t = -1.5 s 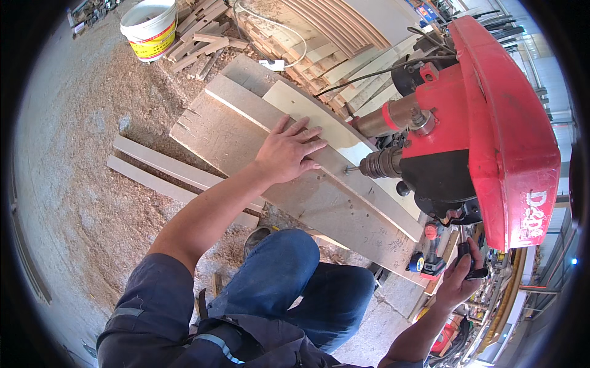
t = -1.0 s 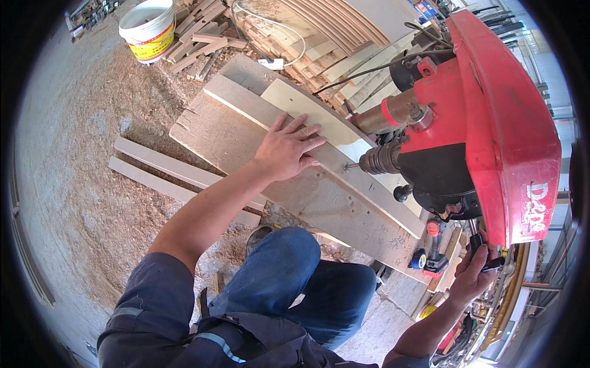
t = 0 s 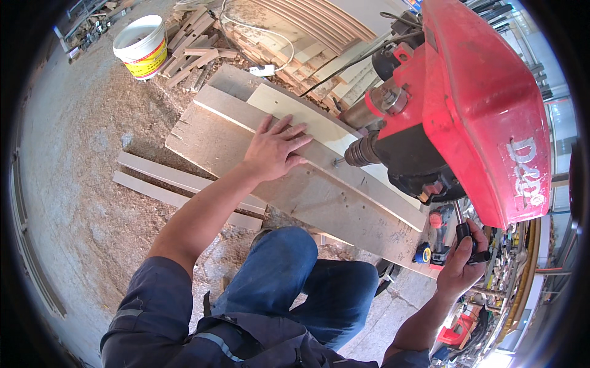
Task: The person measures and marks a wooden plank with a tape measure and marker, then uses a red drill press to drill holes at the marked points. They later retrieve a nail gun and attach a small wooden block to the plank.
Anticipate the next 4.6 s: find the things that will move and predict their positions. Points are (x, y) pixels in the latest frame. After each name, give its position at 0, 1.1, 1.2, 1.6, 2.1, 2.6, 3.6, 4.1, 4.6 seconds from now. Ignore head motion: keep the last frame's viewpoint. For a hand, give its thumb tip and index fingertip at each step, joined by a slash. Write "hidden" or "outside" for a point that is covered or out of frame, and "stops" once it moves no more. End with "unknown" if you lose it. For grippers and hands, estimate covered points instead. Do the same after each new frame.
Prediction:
black marker pen: (480, 257) (483, 256) (480, 259) (455, 263) (447, 267) (516, 233) (521, 230) (523, 229) (436, 263)
drill press feed handle with black knobs: (462, 226) (464, 224) (461, 226) (447, 230) (442, 232) (393, 198) (411, 206) (397, 197) (441, 231)
right hand: (469, 238)/(471, 223) (474, 237)/(472, 221) (468, 239)/(470, 223) (445, 243)/(456, 227) (440, 245)/(450, 229) (498, 215)/(497, 208) (523, 195)/(518, 200) (515, 214)/(500, 220) (433, 244)/(448, 231)

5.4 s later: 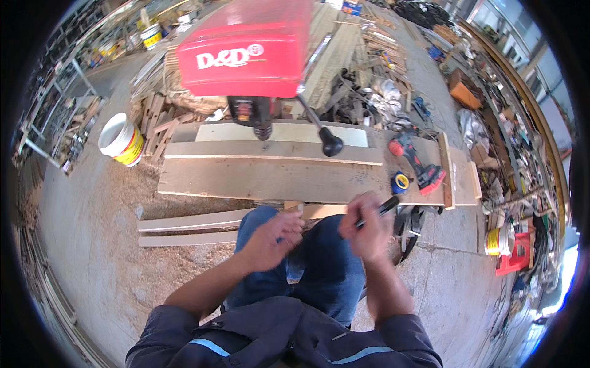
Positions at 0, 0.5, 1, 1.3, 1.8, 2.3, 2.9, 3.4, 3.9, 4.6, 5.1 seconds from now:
black marker pen: (380, 211) (329, 262) (375, 177) (356, 162) (335, 152) (338, 152) (375, 171) (350, 210) (300, 215) (321, 251) (326, 274)
black marker cap: hidden (298, 269) (290, 217) (305, 180) (306, 176) (306, 176) (306, 175) (289, 200) (264, 230) (281, 251) (295, 270)
left hand: (296, 238)/(298, 217) (301, 276)/(294, 277) (290, 222)/(285, 217) (306, 185)/(298, 179) (307, 182)/(299, 176) (307, 181)/(298, 175) (306, 181)/(298, 175) (288, 205)/(290, 194) (268, 233)/(266, 227) (282, 258)/(279, 246) (288, 278)/(288, 266)
right hand: (361, 198)/(352, 205) (322, 256)/(311, 265) (369, 173)/(367, 170) (343, 157)/(341, 153) (340, 158)/(340, 153) (346, 153)/(345, 153) (360, 162)/(357, 159) (348, 205)/(343, 202) (296, 211)/(290, 208) (313, 247)/(307, 244) (321, 276)/(316, 269)

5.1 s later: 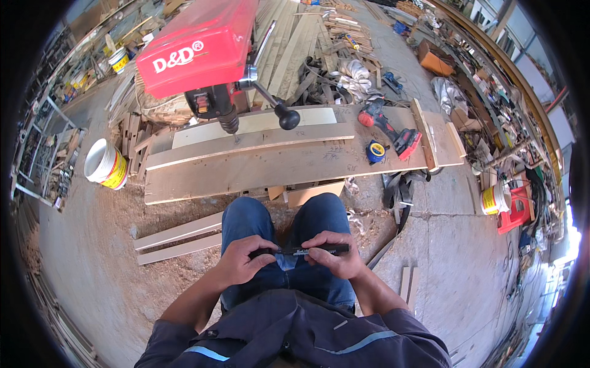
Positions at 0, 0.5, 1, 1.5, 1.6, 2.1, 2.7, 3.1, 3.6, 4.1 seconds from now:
black marker pen: (313, 250) (284, 276) (298, 298) (302, 279) (307, 273) (449, 170) (434, 154) stops
left hand: (276, 261)/(275, 249) (269, 283)/(270, 277) (291, 302)/(288, 294) (297, 279)/(295, 272) (301, 272)/(302, 257) (292, 237)/(291, 225) (292, 226)/(293, 216) (293, 226)/(293, 218) (303, 224)/(304, 216) (299, 228)/(304, 220)
right hand: (308, 253)/(302, 247) (299, 282)/(291, 274) (298, 300)/(297, 294) (303, 286)/(302, 278) (313, 279)/(310, 272) (450, 185)/(450, 181) (439, 155)/(440, 154) (420, 186)/(420, 184) (378, 277)/(378, 275) (354, 243)/(353, 243)

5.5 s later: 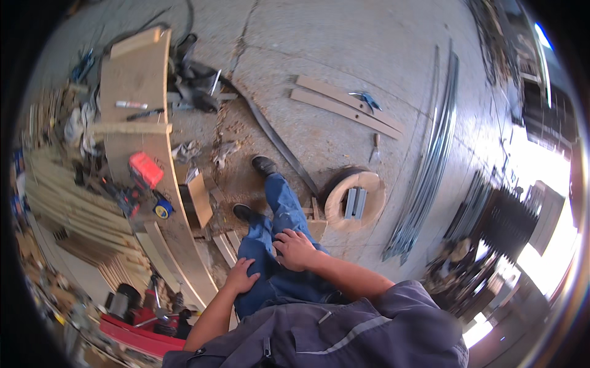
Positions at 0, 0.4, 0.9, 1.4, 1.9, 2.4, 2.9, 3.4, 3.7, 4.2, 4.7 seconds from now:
left hand: (255, 272)/(249, 259) (222, 259)/(218, 246) (209, 228)/(203, 216) (258, 149)/(256, 134) (331, 114)/(330, 100) (218, 153)/(211, 147) (194, 89)/(192, 94) (239, 3)/(239, 14) (216, 17)/(220, 26) (123, 9)/(129, 13) (88, 50)/(92, 55)
right hand: (277, 258)/(275, 244) (286, 283)/(288, 260) (318, 260)/(311, 246) (340, 242)/(330, 228) (354, 242)/(347, 229) (389, 194)/(381, 186) (398, 31)/(384, 35) outside unknown

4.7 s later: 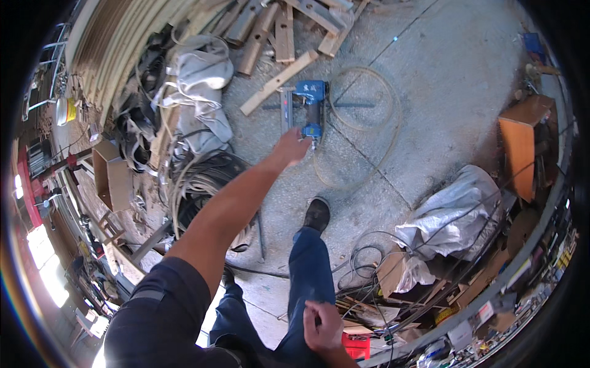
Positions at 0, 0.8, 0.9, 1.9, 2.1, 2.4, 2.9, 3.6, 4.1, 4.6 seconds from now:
blue nail gun with air hose: (304, 109) (339, 265) (346, 304) outside outside outside outside outside outside (170, 367)
left hand: (310, 139)/(300, 135) (334, 289)/(327, 258) (330, 323)/(329, 292) outside outside outside outside outside/(151, 359) (181, 352)/(182, 348) (170, 340)/(173, 337)
right hand: (307, 312)/(310, 305) (332, 302)/(358, 273) (329, 323)/(348, 297) outside outside outside outside outside outside (180, 365)/(183, 365)

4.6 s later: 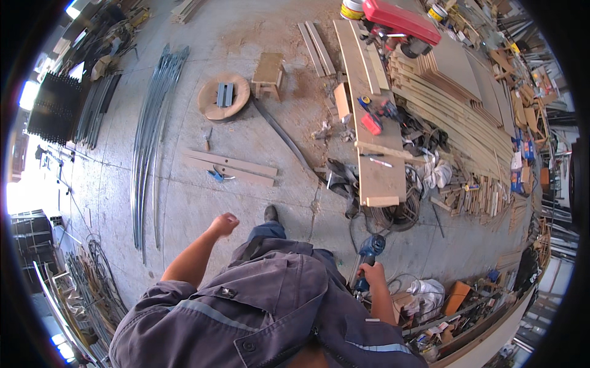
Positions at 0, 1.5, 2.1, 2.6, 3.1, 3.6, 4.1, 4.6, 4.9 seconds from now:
blue nail gun with air hose: (368, 259) (349, 71) (342, 38) (326, 18) (308, 3) (317, 7) (313, 15) (317, 28) (320, 43)
left hand: (237, 222)/(233, 221) (254, 50)/(251, 55) (265, 37)/(263, 41) (272, 13)/(269, 18) (308, 1)/(313, 1) (319, 13)/(321, 14) (310, 13)/(316, 15) (300, 11)/(308, 14) (274, 10)/(276, 12)
right hand: (360, 265)/(361, 268) (342, 73)/(349, 84) (339, 40)/(343, 48) (325, 20)/(330, 24) (307, 7)/(313, 11) (311, 4)/(321, 11) (310, 18)/(318, 25) (317, 28)/(315, 34) (314, 44)/(315, 47)

